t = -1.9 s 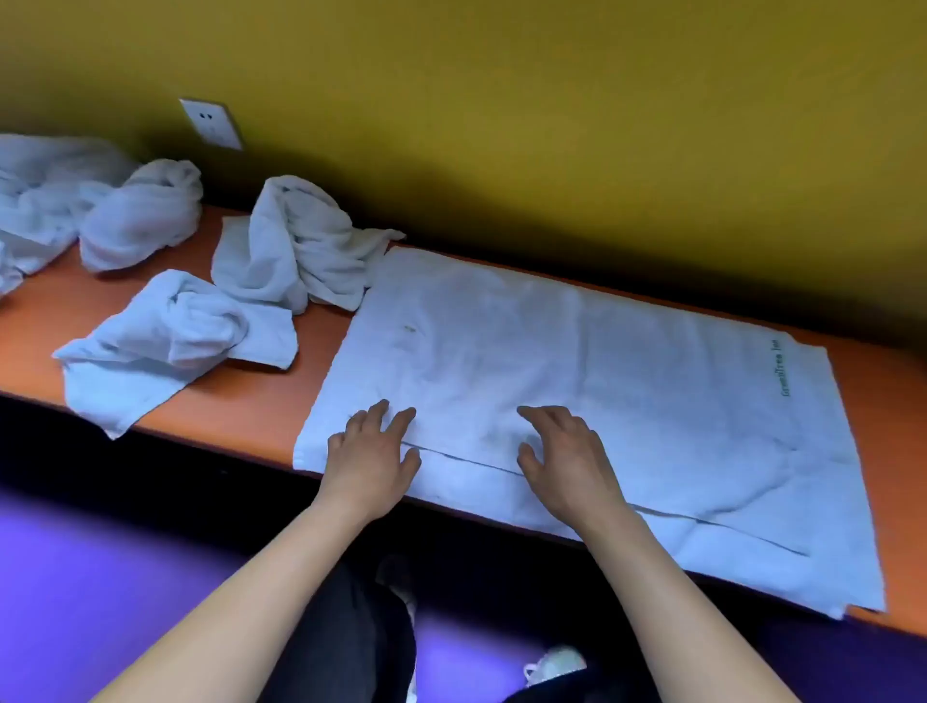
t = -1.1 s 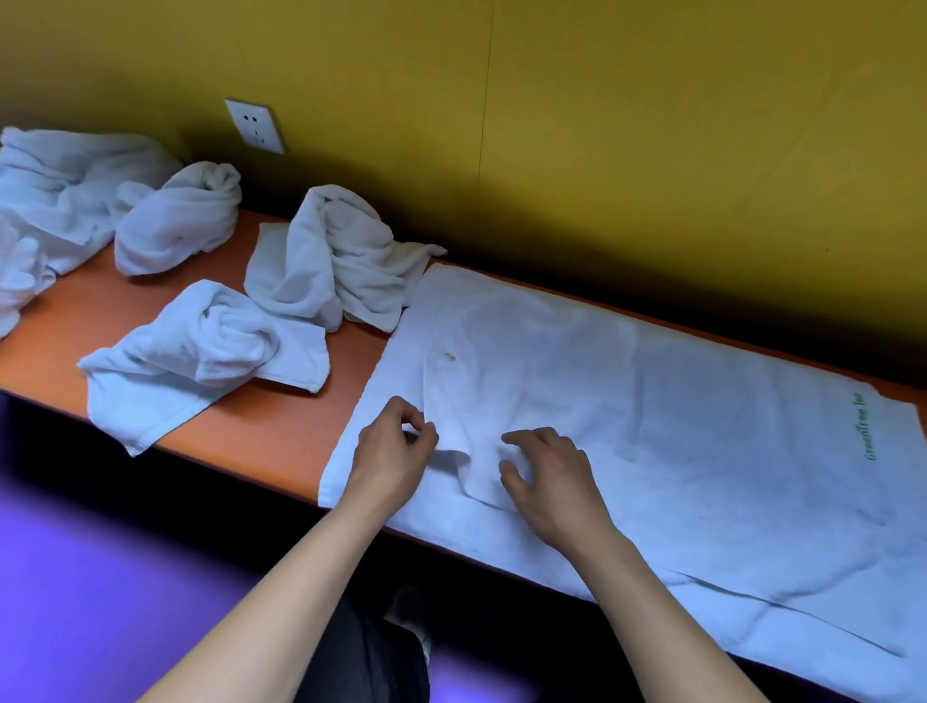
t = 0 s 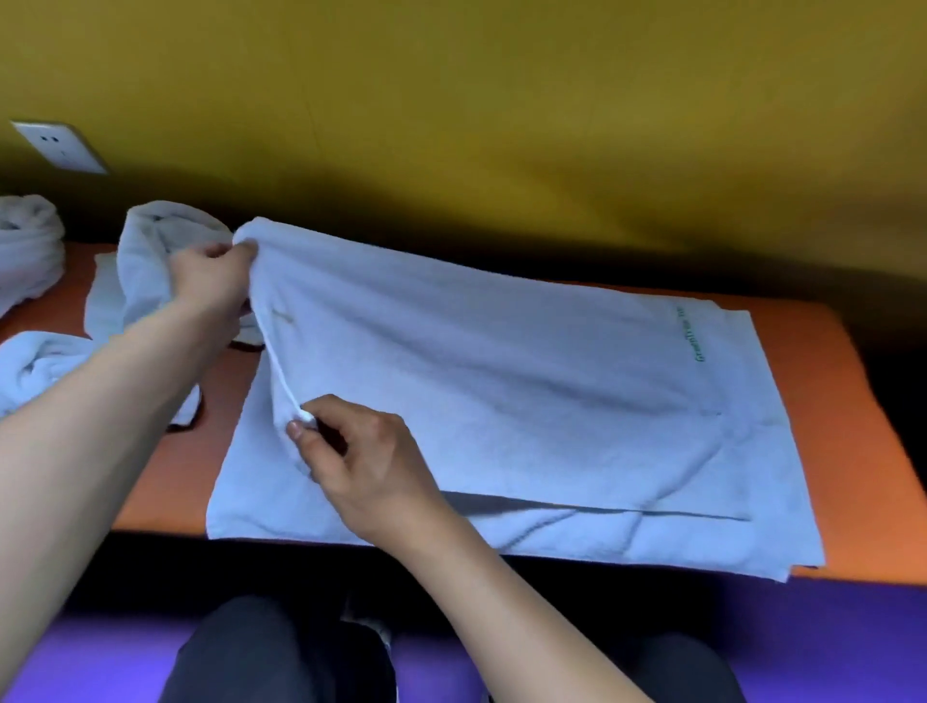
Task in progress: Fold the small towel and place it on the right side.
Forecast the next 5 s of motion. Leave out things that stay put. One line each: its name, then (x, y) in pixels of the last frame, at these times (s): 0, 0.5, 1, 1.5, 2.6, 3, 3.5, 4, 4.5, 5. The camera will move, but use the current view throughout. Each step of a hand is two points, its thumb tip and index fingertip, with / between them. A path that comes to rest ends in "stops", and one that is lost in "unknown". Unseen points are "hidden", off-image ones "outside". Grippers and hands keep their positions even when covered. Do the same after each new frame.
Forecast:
small white towel with green lettering: (492, 384) (502, 406) (563, 414) (547, 405) (553, 425) (541, 410) (534, 415) (549, 407) (591, 410) (583, 409)
left hand: (248, 241)/(255, 252) (333, 224)/(336, 224) (649, 295)/(623, 287) (455, 483)/(437, 474) (454, 519)/(445, 482) (443, 345)/(446, 366) (438, 428)/(424, 434) (561, 432)/(546, 420) (581, 451)/(575, 430) (599, 424)/(571, 382)
right hand: (301, 423)/(317, 446) (435, 403)/(446, 408) (704, 475)/(711, 481) (672, 483)/(678, 498) (742, 487)/(732, 482) (677, 366)/(679, 373) (581, 419)/(570, 396) (568, 362)/(558, 380) (647, 406)/(667, 399) (652, 428)/(648, 453)

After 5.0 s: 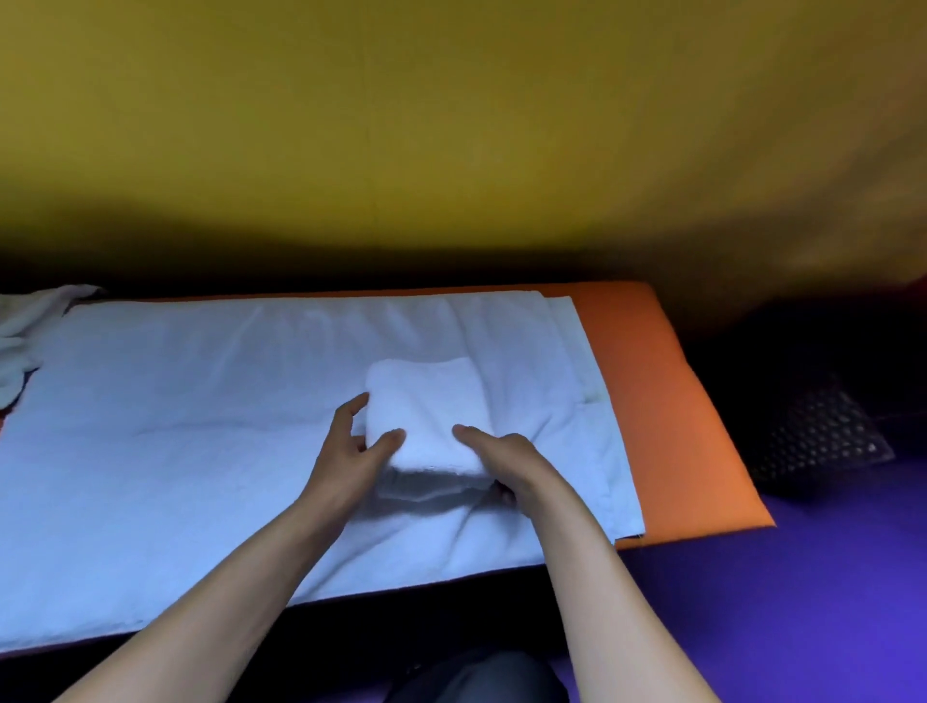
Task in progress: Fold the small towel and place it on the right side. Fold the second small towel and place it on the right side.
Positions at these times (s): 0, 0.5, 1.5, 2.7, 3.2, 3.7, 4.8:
small white towel with green lettering: (427, 417) (567, 395) (623, 326) (631, 322) stops
white towel with corner label: (297, 449) (297, 449) (297, 449) (301, 435) (287, 446) (309, 441) (295, 429)
left hand: (398, 431)/(372, 391) (558, 395)/(564, 364) (551, 447)/(547, 414) (525, 492)/(544, 455) (425, 456)/(423, 437) (48, 483)/(90, 505) outside
right hand: (457, 425)/(471, 452) (631, 395)/(622, 386) (652, 353)/(659, 333) (553, 407)/(554, 416) (501, 310)/(510, 313) (263, 234)/(265, 234) (289, 506)/(303, 498)

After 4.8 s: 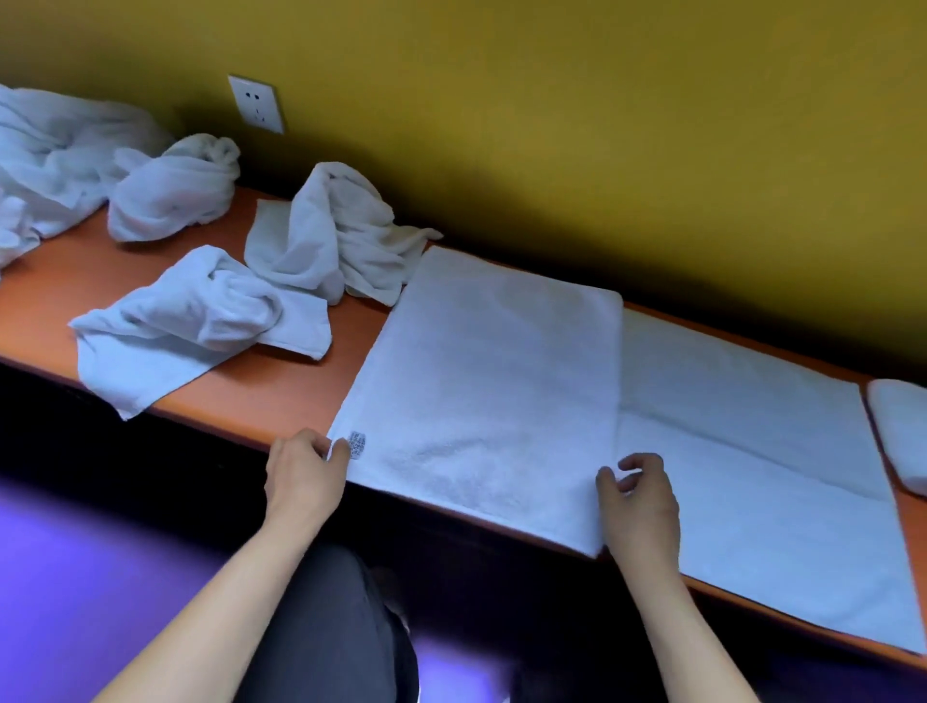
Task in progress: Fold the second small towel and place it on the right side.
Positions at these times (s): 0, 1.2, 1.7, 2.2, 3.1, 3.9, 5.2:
white towel with corner label: (495, 399) (515, 378) (505, 342) (506, 351) (437, 323) (437, 324) outside
left hand: (343, 440)/(332, 458) (360, 364)/(355, 364) (409, 253)/(406, 267) (457, 375)/(458, 344) (352, 356)/(360, 340) (395, 332)/(390, 333) outside
right hand: (608, 472)/(619, 470) (658, 412)/(660, 408) (631, 293)/(626, 305) (617, 362)/(622, 389) (392, 319)/(401, 312) (469, 323)/(474, 325) outside

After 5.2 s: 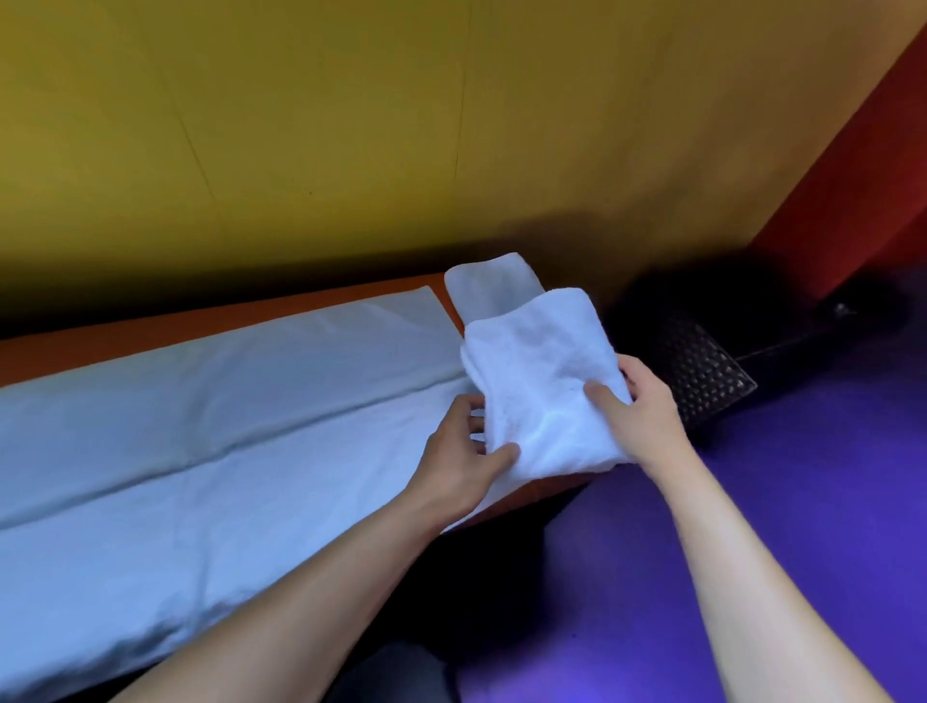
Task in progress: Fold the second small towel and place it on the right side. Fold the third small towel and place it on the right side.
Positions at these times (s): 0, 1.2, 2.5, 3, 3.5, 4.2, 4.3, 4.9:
white towel with corner label: (547, 384) (559, 400) stops
plain white towel with crease: (217, 471) (217, 471) (178, 475) (266, 449) (128, 484) (126, 510) (138, 508) (117, 516)
left hand: (518, 453)/(495, 414) (135, 479)/(90, 438) (372, 479)/(379, 465) (402, 393)/(399, 435) outside outside outside outside
right hand: (592, 384)/(594, 361) (359, 430)/(375, 386) (395, 316)/(404, 327) (461, 213)/(477, 227) (146, 223)/(157, 222) outside/(21, 376) (72, 439)/(100, 408) (268, 602)/(290, 607)

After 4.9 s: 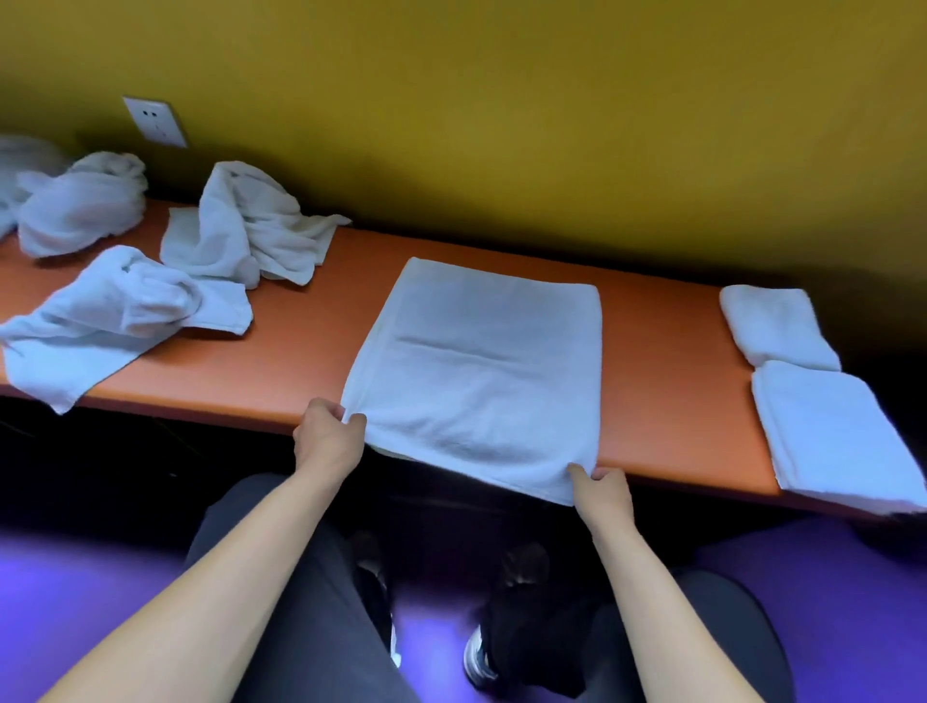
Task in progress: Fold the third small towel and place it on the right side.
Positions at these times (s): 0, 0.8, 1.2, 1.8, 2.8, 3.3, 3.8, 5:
plain white towel with crease: (485, 374) (493, 381) (491, 355) (488, 349) (502, 370) (512, 372) (518, 353) (655, 395)
left hand: (355, 415)/(342, 414) (334, 439)/(360, 408) (371, 324)/(367, 337) (401, 293)/(379, 288) (453, 436)/(471, 420) (476, 428)/(475, 419) (457, 314)/(459, 333) (582, 387)/(574, 379)
right hand: (574, 469)/(583, 480) (646, 435)/(646, 412) (624, 342)/(621, 350) (591, 315)/(601, 312) (546, 422)/(546, 419) (569, 423)/(555, 440) (560, 382)/(561, 367) (691, 395)/(685, 417)

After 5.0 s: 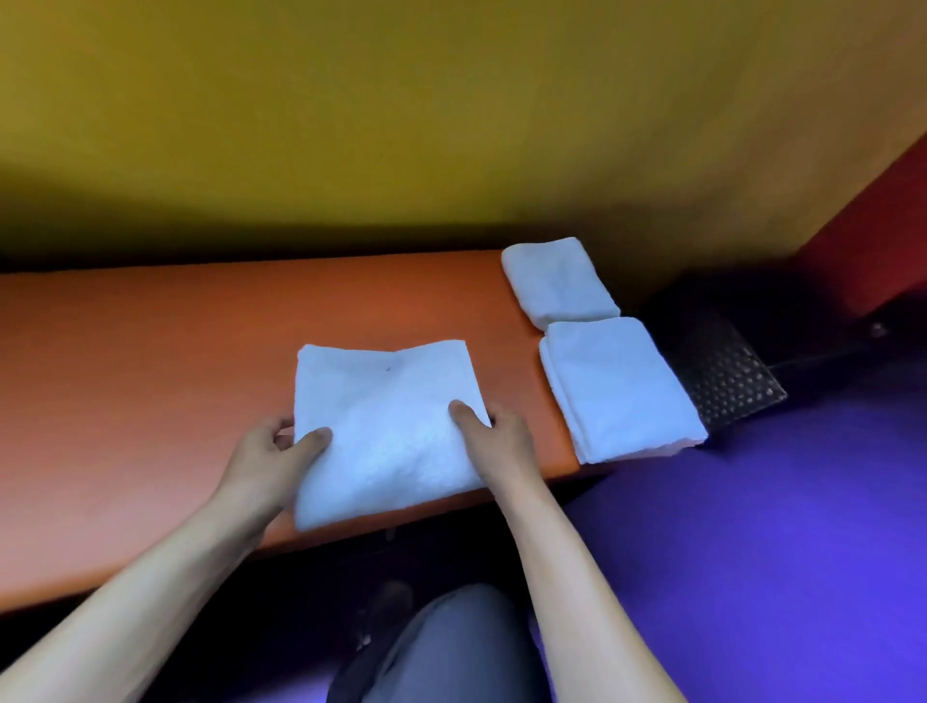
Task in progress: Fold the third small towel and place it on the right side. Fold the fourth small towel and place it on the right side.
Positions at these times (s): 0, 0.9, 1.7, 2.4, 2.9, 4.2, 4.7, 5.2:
plain white towel with crease: (391, 428) (604, 389) (626, 373) stops
crumpled white towel: outside outside outside outside outside (228, 465) (257, 466) (222, 418)
left hand: (323, 432)/(315, 421) (597, 403)/(610, 364) (361, 431)/(368, 394) outside outside outside (5, 468)/(26, 419) outside
right hand: (456, 401)/(458, 427) (678, 380)/(696, 350) (445, 394)/(438, 358) outside outside (325, 334)/(314, 345) (335, 423)/(322, 403) (395, 312)/(389, 296)

